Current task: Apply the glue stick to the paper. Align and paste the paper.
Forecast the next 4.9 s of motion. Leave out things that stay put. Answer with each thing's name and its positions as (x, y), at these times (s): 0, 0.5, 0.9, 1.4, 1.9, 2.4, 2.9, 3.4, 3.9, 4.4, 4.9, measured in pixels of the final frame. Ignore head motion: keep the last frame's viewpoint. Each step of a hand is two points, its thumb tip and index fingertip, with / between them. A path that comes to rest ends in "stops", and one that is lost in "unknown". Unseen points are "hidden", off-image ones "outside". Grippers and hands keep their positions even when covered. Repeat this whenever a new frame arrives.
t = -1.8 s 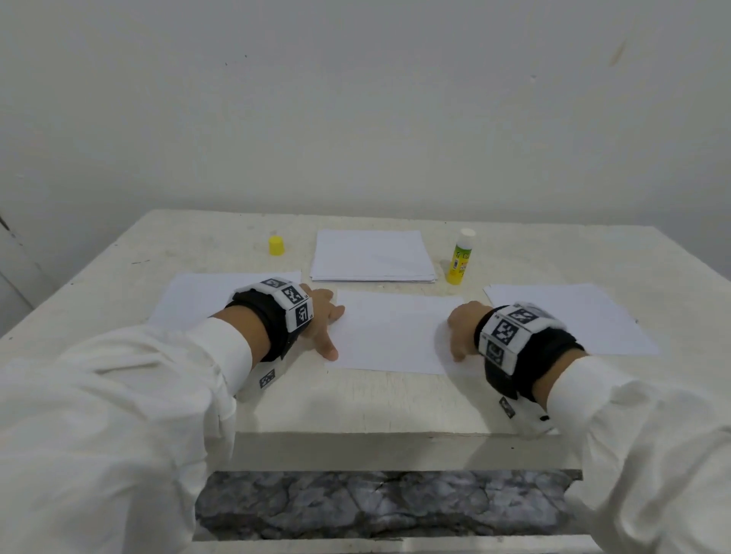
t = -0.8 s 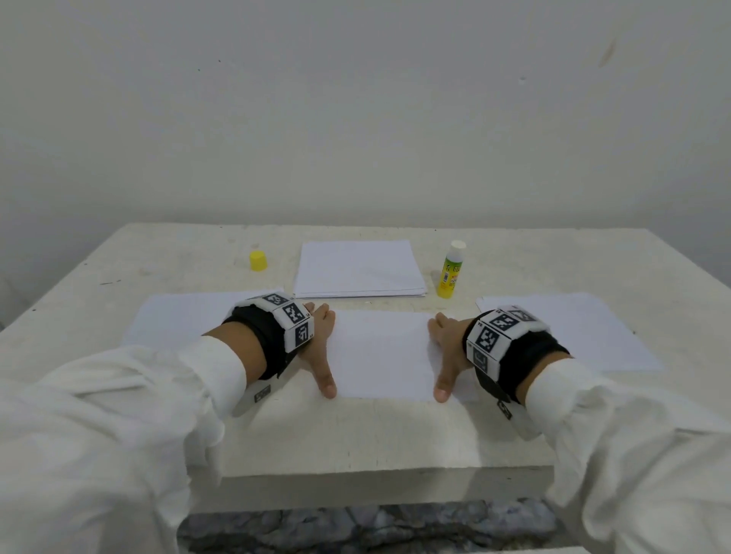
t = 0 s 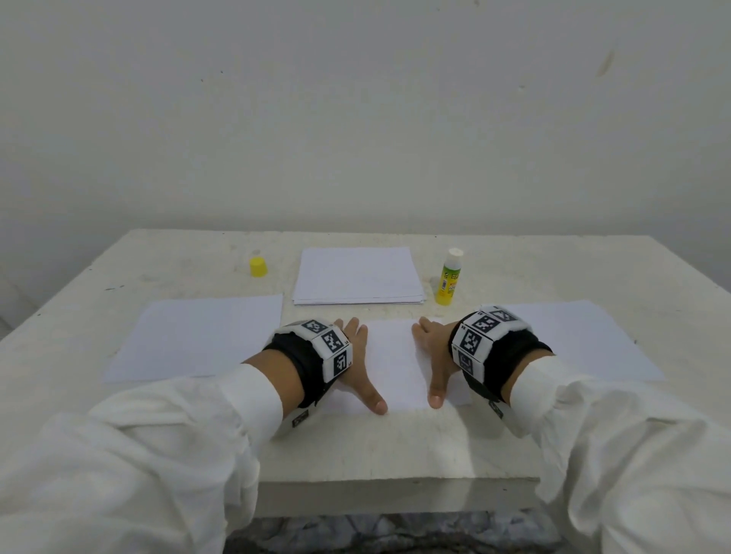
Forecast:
white paper sheet: (387, 363) (387, 363) (387, 363) (387, 363) (387, 363) (387, 363) (387, 363) (387, 363) (369, 354) (350, 260) (348, 269)
left hand: (380, 408)/(360, 320) (314, 415)/(318, 325) (314, 413)/(316, 322) (386, 410)/(369, 320) (348, 405)/(332, 319) (318, 407)/(311, 320) (319, 410)/(305, 343) (320, 406)/(311, 331) (300, 351)/(316, 337) (304, 280)/(311, 262) (307, 279)/(310, 277)
right hand: (432, 401)/(416, 317) (328, 419)/(301, 373) (396, 406)/(376, 322) (435, 399)/(419, 318) (436, 399)/(422, 319) (349, 418)/(313, 373) (412, 401)/(398, 321) (443, 401)/(428, 320) (422, 369)/(421, 326) (405, 270)/(408, 271) (395, 289)/(400, 282)

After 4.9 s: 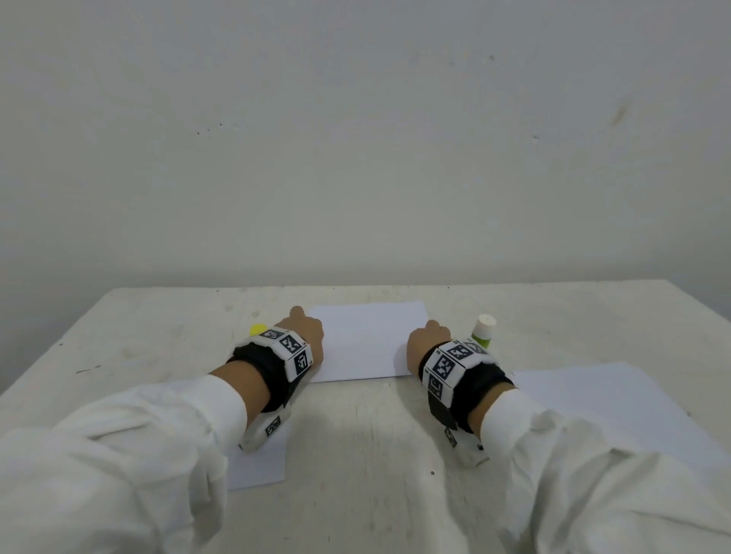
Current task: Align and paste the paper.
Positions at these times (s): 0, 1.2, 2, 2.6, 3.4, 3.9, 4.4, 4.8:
yellow glue stick: (483, 334) (483, 334) (483, 334) (483, 334) (480, 332) (354, 374) (340, 383) (346, 368)
white paper sheet: (617, 407) (617, 407) (588, 406) (516, 405) (380, 428) stops
left hand: (316, 348)/(320, 345) (578, 443)/(530, 372) (571, 433)/(577, 427) (494, 435)/(492, 415) (323, 473)/(331, 420) (333, 489)/(328, 437) (323, 503)/(326, 430) (322, 502)/(328, 430)
right hand: (416, 356)/(419, 346) (617, 459)/(645, 441) (663, 514)/(610, 477) (663, 442)/(678, 452) (470, 341)/(479, 350) (348, 380)/(359, 373) (325, 385)/(354, 387) (329, 362)/(352, 371)

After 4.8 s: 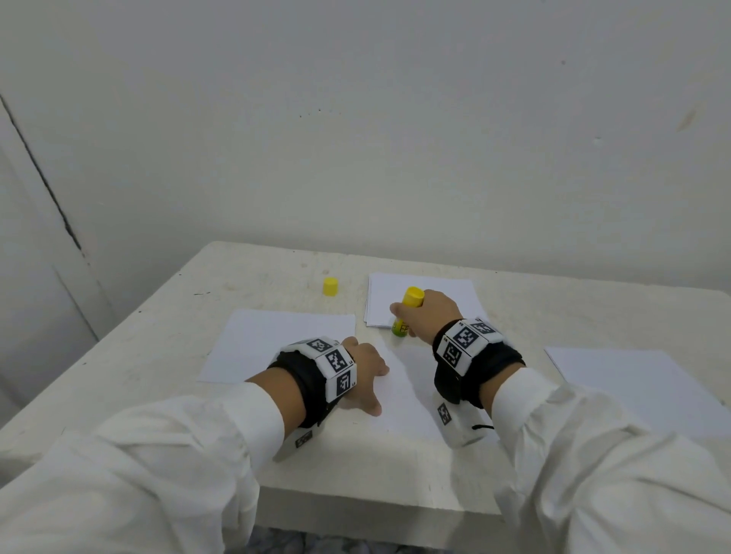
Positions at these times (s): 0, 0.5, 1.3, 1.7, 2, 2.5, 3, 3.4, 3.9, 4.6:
yellow glue stick: (407, 312) (411, 325) (400, 339) (395, 372) (438, 387) (531, 366) (514, 331) (518, 339) (549, 395) (533, 316)
left hand: (380, 410)/(385, 363) (380, 409)/(383, 362) (383, 414)/(381, 346) (378, 424)/(382, 364) (378, 426)/(381, 347) (377, 428)/(396, 353) (448, 407)/(441, 342) (487, 419)/(475, 358) (488, 416)/(477, 354) (480, 412)/(477, 365)
right hand: (394, 304)/(411, 316) (398, 323)/(418, 323) (381, 340)/(408, 347) (381, 375)/(405, 379) (424, 391)/(447, 395) (517, 368)/(526, 371) (501, 334)/(514, 341) (501, 343)/(525, 344) (537, 403)/(532, 399) (526, 328)/(529, 324)

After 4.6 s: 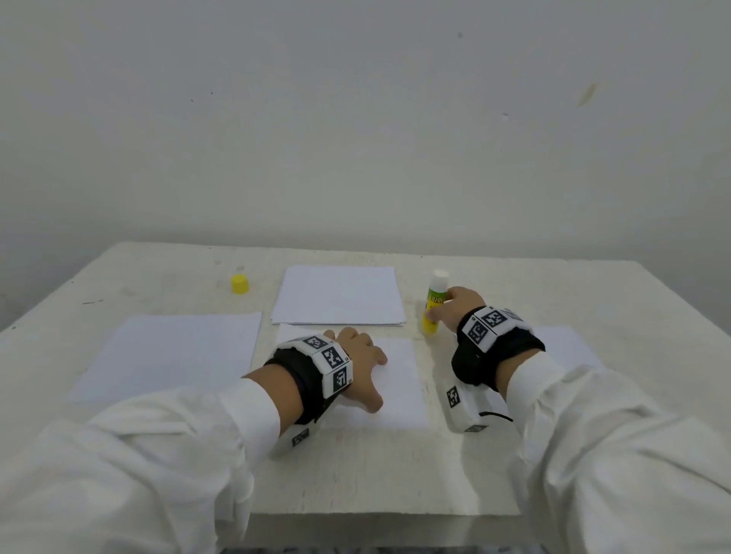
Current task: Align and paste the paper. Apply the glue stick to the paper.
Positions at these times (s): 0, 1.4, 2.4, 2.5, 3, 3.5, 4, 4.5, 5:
white paper sheet: (174, 354) (174, 354) (165, 349) (169, 347) (171, 348) (160, 339) (274, 339) (336, 371) (337, 375)
left hand: (378, 405)/(384, 356) (135, 383)/(142, 335) (131, 381)/(79, 301) (121, 364)/(99, 327) (122, 368)/(100, 370) (104, 343)/(87, 361) (207, 359)/(216, 343) (272, 395)/(278, 382) (274, 396)/(279, 383)
right hand: (430, 315)/(436, 310) (219, 361)/(262, 322) (211, 366)/(224, 359) (215, 360)/(227, 354) (225, 341)/(239, 349) (224, 338)/(233, 351) (329, 368)/(331, 352) (393, 406)/(399, 393) (400, 410)/(403, 394)

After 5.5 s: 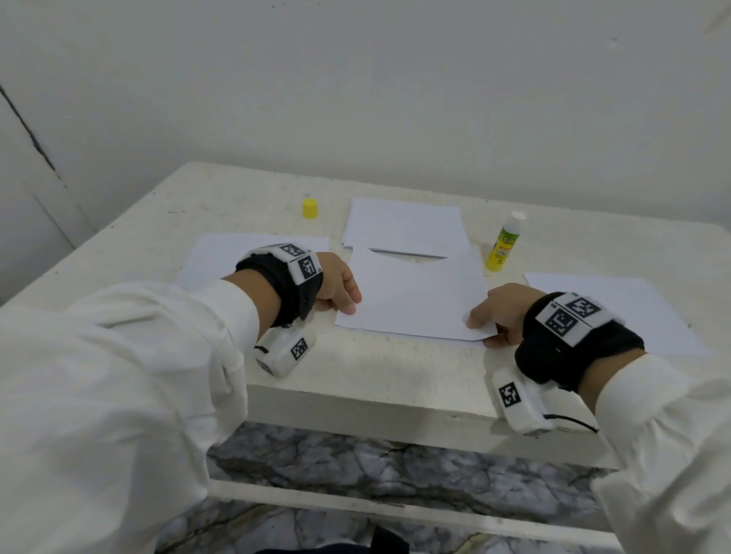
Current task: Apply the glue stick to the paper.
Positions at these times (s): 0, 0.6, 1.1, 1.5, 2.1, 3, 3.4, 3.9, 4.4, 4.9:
white paper sheet: (415, 296) (417, 296) (425, 294) (442, 291) (441, 295) (435, 294) (427, 294) (424, 297) (423, 300) (427, 286)
left hand: (354, 309)/(357, 298) (354, 312)/(357, 300) (353, 314)/(356, 304) (352, 315)/(356, 302) (351, 316)/(356, 304) (351, 314)/(356, 303) (351, 312)/(355, 301) (351, 312)/(357, 300) (351, 311)/(356, 279) (351, 318)/(356, 261)
right hand: (471, 332)/(478, 320) (471, 331)/(478, 319) (468, 326)/(483, 324) (482, 329)/(500, 325) (481, 333)/(495, 328) (478, 334)/(488, 329) (480, 335)/(492, 328) (481, 335)/(495, 327) (479, 333)/(493, 311) (363, 325)/(391, 299)

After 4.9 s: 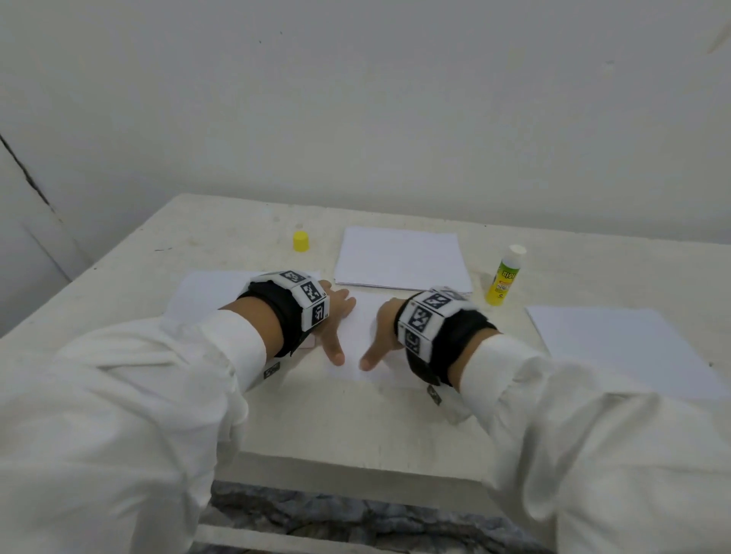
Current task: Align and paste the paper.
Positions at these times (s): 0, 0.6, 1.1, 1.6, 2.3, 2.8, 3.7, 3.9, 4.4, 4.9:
white paper sheet: (365, 336) (365, 336) (365, 336) (365, 336) (365, 336) (365, 336) (365, 336) (405, 338) (402, 327) (394, 261)
left hand: (342, 362)/(349, 297) (337, 370)/(342, 297) (451, 391)/(448, 308) (342, 376)/(347, 294) (340, 375)/(351, 290) (430, 392)/(427, 298) (370, 364)/(352, 277) (361, 349)/(360, 268) (334, 324)/(350, 273) (343, 262)/(344, 212)
right hand: (353, 372)/(384, 338) (459, 390)/(461, 307) (460, 391)/(457, 304) (468, 397)/(428, 319) (428, 387)/(412, 304) (469, 389)/(451, 304) (468, 388)/(456, 306) (467, 392)/(454, 312) (452, 331)/(458, 318) (419, 293)/(440, 275)

